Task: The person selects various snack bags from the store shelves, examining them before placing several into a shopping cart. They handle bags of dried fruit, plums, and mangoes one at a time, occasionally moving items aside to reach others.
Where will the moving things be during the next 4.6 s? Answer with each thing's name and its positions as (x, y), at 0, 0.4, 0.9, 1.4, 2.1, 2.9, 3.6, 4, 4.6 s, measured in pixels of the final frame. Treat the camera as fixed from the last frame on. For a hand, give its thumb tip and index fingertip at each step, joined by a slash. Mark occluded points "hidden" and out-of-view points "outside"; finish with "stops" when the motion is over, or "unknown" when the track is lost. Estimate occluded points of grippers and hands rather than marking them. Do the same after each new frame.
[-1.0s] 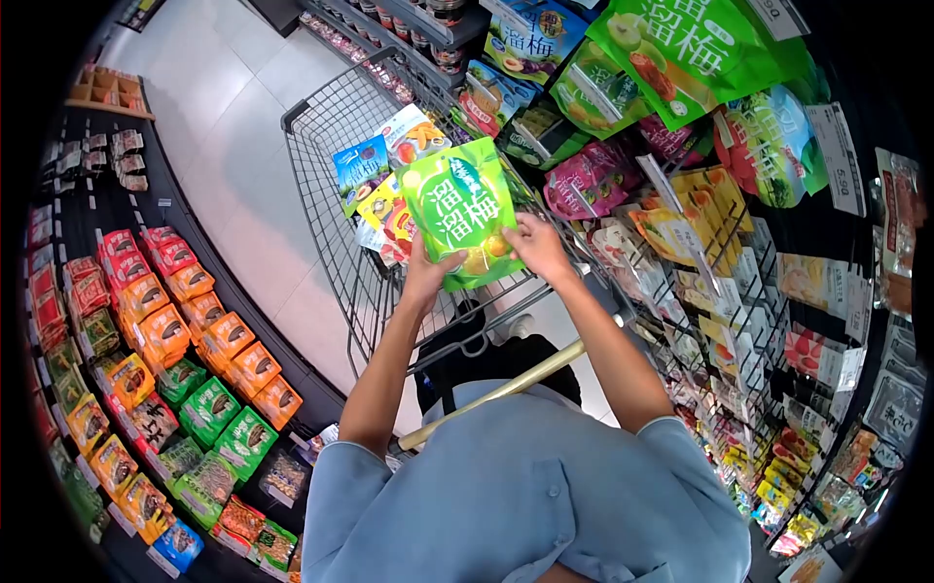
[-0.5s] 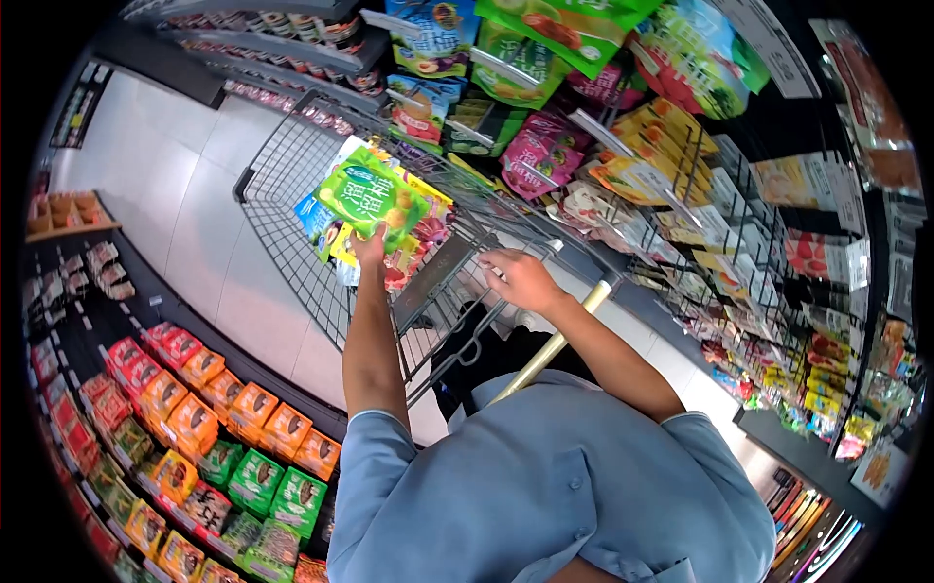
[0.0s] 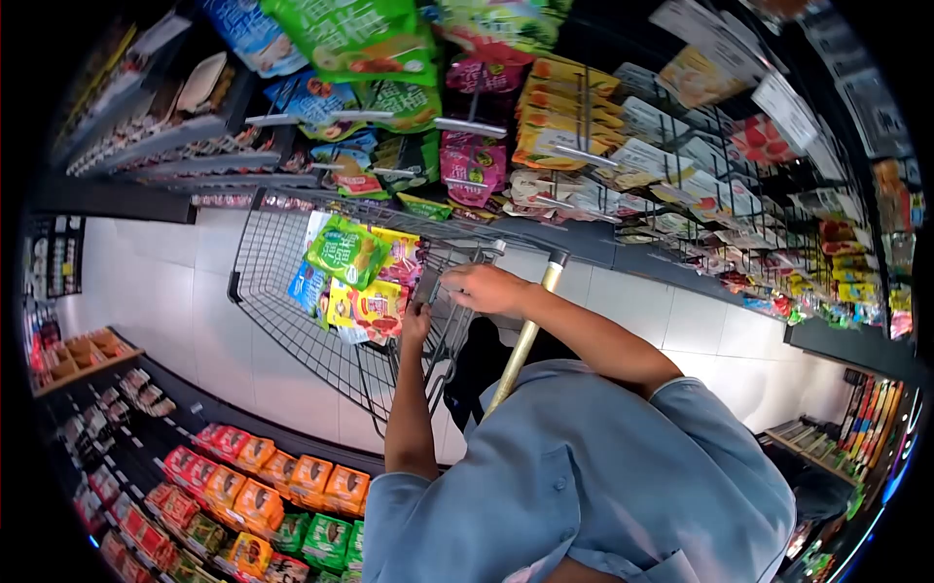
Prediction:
wire shopping cart: (365, 299) (386, 309) (423, 320) (453, 327) (473, 332) (535, 330) (575, 335) (582, 342) (598, 350)
left hand: (427, 303)/(423, 300) (439, 362)/(439, 361) (474, 384)/(466, 392) (526, 397)/(509, 400) (554, 397)/(525, 400) (608, 390)/(584, 394) (638, 387)/(619, 392) (651, 389)/(632, 394) (666, 391)/(647, 397)
right hand: (453, 298)/(444, 283) (510, 313)/(493, 279) (558, 311)/(535, 291) (591, 316)/(570, 303) (614, 324)/(595, 311) (662, 315)/(648, 303) (691, 315)/(680, 306) (694, 316)/(681, 305) (709, 322)/(696, 313)

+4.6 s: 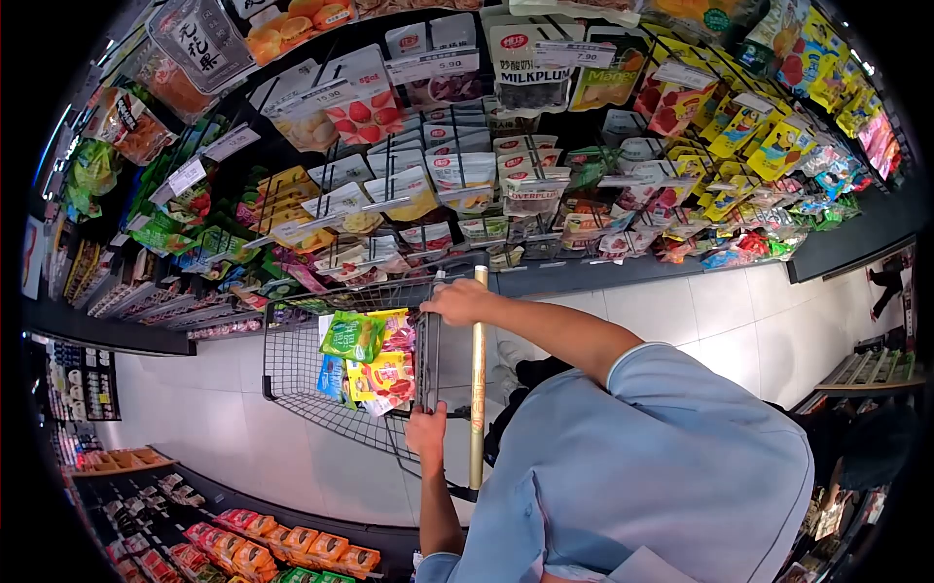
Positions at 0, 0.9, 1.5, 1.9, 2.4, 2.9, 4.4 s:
wire shopping cart: (365, 376) (413, 363) (457, 357) (458, 352) (459, 360) stops
yellow Minion snack bag: (727, 200) (727, 200) (727, 200) (727, 200) (727, 200) (727, 200) (698, 254)
left hand: (442, 405)/(427, 414) (499, 398)/(477, 405) (537, 393)/(525, 402) (538, 392)/(518, 399) (570, 359)/(571, 361) (726, 235)/(718, 226) (718, 267)/(705, 259)
right hand: (448, 314)/(426, 310) (517, 309)/(522, 304) (608, 318)/(608, 306) (611, 321)/(606, 304) (639, 299)/(630, 294) (736, 220)/(733, 219) (719, 262)/(713, 261)

